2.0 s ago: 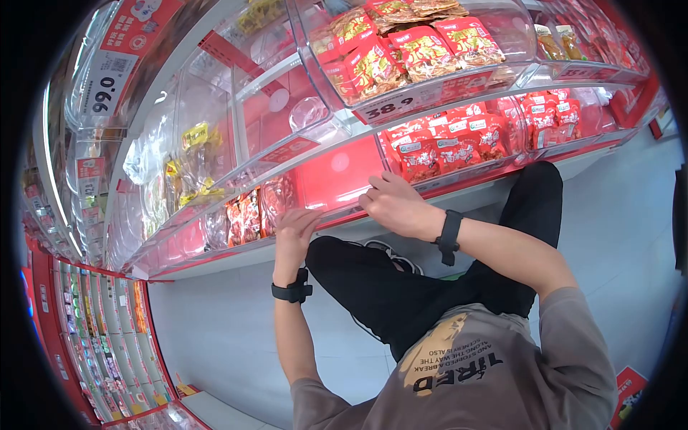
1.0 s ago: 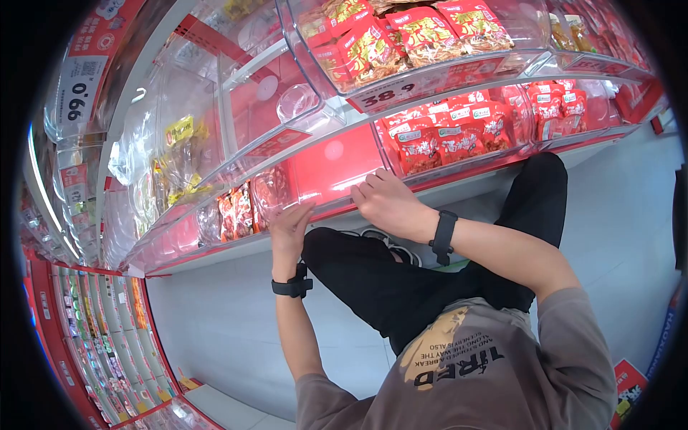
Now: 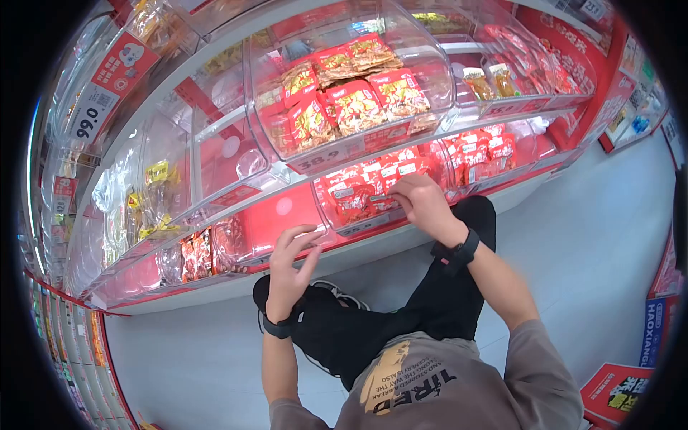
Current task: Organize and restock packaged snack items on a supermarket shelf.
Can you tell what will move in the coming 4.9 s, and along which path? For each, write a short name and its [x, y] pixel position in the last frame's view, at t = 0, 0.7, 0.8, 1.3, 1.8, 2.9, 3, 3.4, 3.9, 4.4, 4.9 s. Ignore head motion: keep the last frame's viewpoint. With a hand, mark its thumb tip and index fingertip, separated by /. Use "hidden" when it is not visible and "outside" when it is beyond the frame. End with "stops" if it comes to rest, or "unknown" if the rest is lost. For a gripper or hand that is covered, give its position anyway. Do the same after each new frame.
red snack packet: [381, 199] [273, 231] [275, 227] [291, 232] [291, 232] [291, 232] hidden hidden hidden hidden hidden
red snack packet: [383, 191] [378, 187] [378, 187] [321, 270] [277, 236] [261, 227] [261, 227] hidden hidden hidden hidden
red snack packet: hidden hidden hidden [409, 187] [413, 176] [393, 195] [346, 243] [265, 234] hidden hidden hidden
red snack packet: hidden hidden hidden hidden hidden hidden [376, 183] [375, 190] [320, 232] [265, 231] [289, 219]
red snack packet: hidden hidden hidden hidden hidden hidden hidden hidden hidden [378, 176] [315, 283]
left hand: [317, 251]/[316, 236] [276, 243]/[268, 227] [281, 239]/[272, 226] [333, 270]/[321, 235] [280, 243]/[266, 224] [312, 251]/[297, 228] [336, 257]/[327, 233] [278, 251]/[275, 229] [315, 260]/[295, 225] [265, 246]/[255, 223] [323, 270]/[315, 241]
right hand: [397, 198]/[393, 191] [366, 203]/[364, 182] [369, 203]/[368, 187] [354, 253]/[338, 250] [417, 183]/[413, 172] [397, 199]/[393, 194] [385, 231]/[377, 225] [366, 199]/[362, 182] [351, 227]/[340, 225] [375, 194]/[372, 184] [348, 266]/[341, 258]

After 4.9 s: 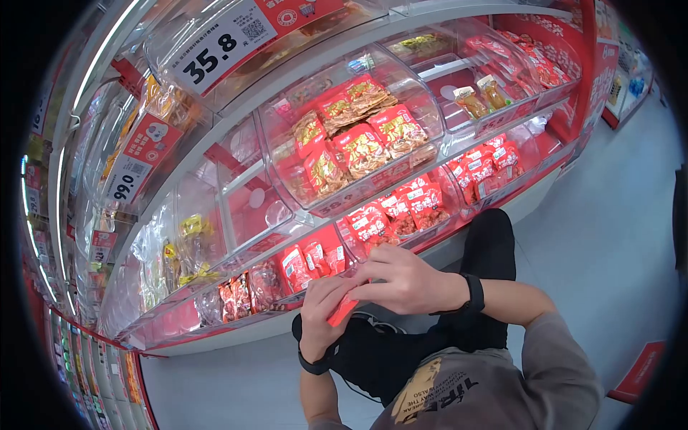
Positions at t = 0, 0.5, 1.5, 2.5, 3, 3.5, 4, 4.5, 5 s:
red snack packet: [343, 310] [292, 261] hidden hidden hidden hidden hidden hidden hidden
red snack packet: [426, 201] [428, 193] [287, 267] [286, 270] [286, 270] hidden hidden hidden hidden
red snack packet: hidden hidden [402, 215] [390, 228] [325, 273] [314, 264] hidden hidden hidden
red snack packet: hidden hidden hidden hidden hidden [377, 236] [383, 237] [340, 303] [288, 273]
left hand: [351, 298]/[341, 275] [312, 279]/[298, 266] [315, 281]/[300, 267] [361, 288]/[337, 254] [320, 290]/[309, 272] [319, 286]/[308, 271] [333, 290]/[327, 278] [357, 303]/[347, 279] [319, 290]/[300, 267]
right hand: [369, 292]/[361, 286] [424, 207]/[418, 196] [403, 229]/[405, 210] [400, 237]/[398, 233] [371, 268]/[368, 251] [390, 253]/[385, 243] [390, 237]/[392, 234] [370, 290]/[360, 283] [400, 231]/[409, 227]

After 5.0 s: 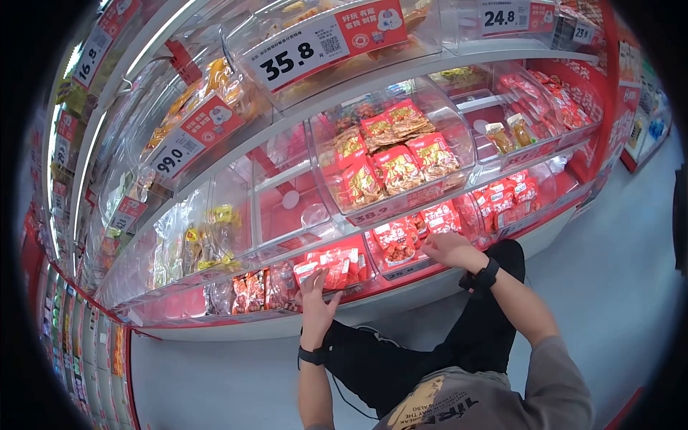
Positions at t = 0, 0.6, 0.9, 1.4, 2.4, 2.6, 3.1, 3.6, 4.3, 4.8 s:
red snack packet: [398, 247] [398, 247] [402, 244] [372, 280] [338, 265] hidden hidden hidden hidden hidden
red snack packet: hidden hidden hidden [450, 226] [438, 227] [432, 234] [388, 300] [353, 302] [327, 262] [327, 262]
left hand: [339, 295]/[325, 270] [350, 299]/[341, 280] [347, 301]/[342, 285] [370, 287]/[363, 270] [339, 286]/[337, 274] [349, 289]/[349, 277] [387, 303]/[384, 277] [346, 297]/[338, 280] [332, 292]/[327, 276] [342, 293]/[343, 285]
right hand: [423, 249]/[431, 247] [401, 241]/[401, 228] [405, 237]/[399, 235] [411, 290]/[391, 282] [435, 229]/[440, 211] [439, 235]/[438, 225] [413, 297]/[403, 292] [377, 299]/[367, 292] [424, 239]/[427, 221] [436, 241]/[440, 217]

